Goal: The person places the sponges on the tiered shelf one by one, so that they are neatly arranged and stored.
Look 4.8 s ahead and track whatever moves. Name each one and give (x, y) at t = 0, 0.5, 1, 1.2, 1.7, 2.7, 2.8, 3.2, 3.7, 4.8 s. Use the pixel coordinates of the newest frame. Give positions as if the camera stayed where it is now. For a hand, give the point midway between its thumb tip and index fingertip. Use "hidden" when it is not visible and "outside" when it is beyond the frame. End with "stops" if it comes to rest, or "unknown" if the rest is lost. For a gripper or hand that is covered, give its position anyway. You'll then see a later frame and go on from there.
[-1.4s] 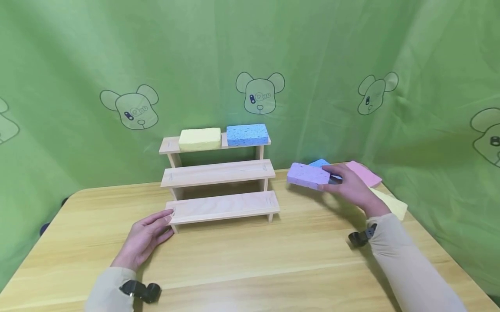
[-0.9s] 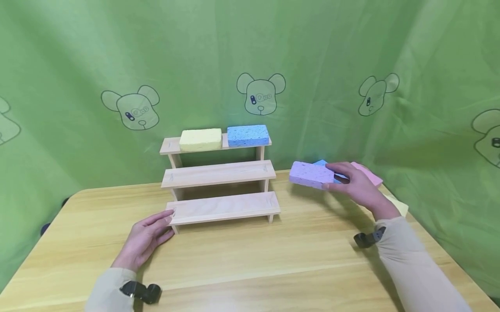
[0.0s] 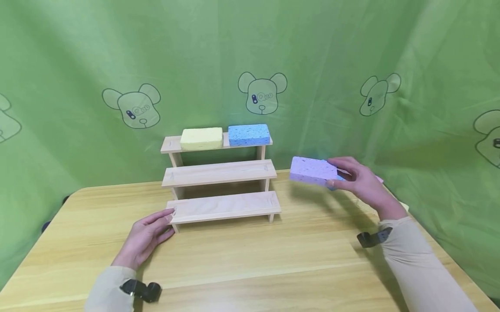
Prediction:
purple sponge: (314, 171) (317, 168) (313, 168) (309, 167) (298, 166) (283, 166) (282, 167) (275, 167) (263, 168) (242, 169)
right hand: (340, 171) (344, 170) (340, 168) (336, 167) (325, 166) (309, 165) (309, 166) (302, 167) (290, 167) (269, 167)

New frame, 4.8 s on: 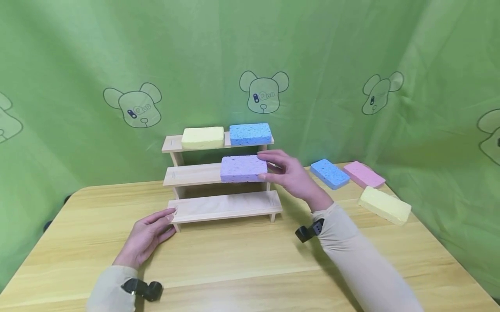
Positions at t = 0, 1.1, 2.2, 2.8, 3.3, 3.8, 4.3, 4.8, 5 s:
purple sponge: (244, 169) (219, 172) (203, 173) stops
right hand: (270, 166) (246, 170) (230, 170) (230, 170) (243, 170) (260, 172) (285, 174) (302, 172) (311, 171)

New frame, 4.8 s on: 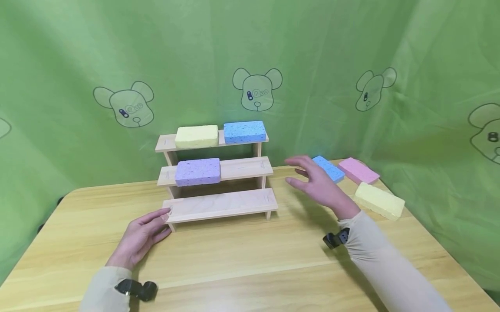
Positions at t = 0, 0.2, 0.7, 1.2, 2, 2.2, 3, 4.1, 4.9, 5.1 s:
right hand: (297, 170) (306, 168) (322, 170) (337, 172) (345, 171) (345, 172) (344, 171) (347, 171) stops

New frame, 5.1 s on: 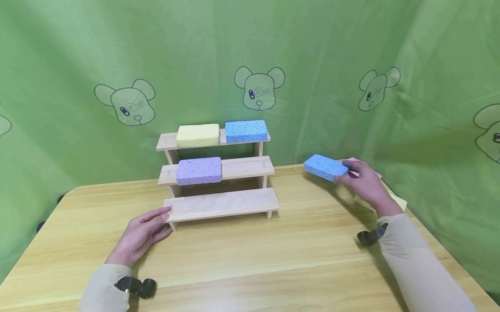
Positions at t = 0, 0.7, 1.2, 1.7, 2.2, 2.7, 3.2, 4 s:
blue sponge: (326, 168) (322, 170) (316, 173) (312, 173) (312, 169) (312, 166) (309, 164) (296, 161)
right hand: (350, 168) (347, 171) (343, 172) (339, 172) (340, 167) (340, 166) (337, 162) (324, 160)

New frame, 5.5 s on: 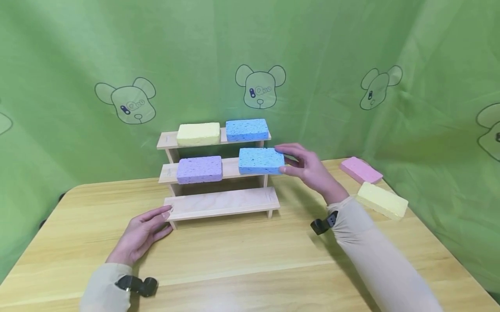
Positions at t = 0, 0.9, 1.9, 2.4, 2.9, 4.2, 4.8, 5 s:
blue sponge: (262, 161) (251, 164) stops
right hand: (289, 159) (278, 160) (280, 161) (294, 159) (313, 165) (366, 185) (391, 192) (395, 192)

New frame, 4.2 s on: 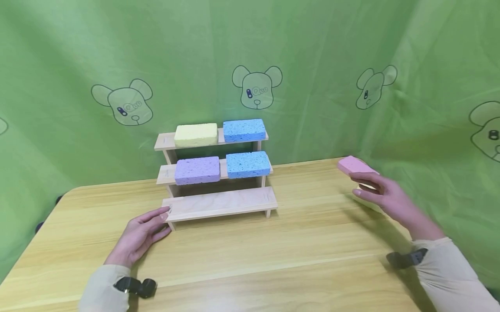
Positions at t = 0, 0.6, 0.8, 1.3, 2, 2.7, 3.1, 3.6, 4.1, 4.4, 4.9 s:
yellow sponge: (369, 188) (369, 188) (369, 188) (369, 188) (378, 198) (378, 198) (375, 198) (365, 196) (355, 195) (351, 194) (345, 194)
right hand: (362, 183) (387, 190) (392, 190) (396, 195) (398, 200) (399, 201) (396, 200) (387, 198) (379, 197) (374, 196) (367, 195)

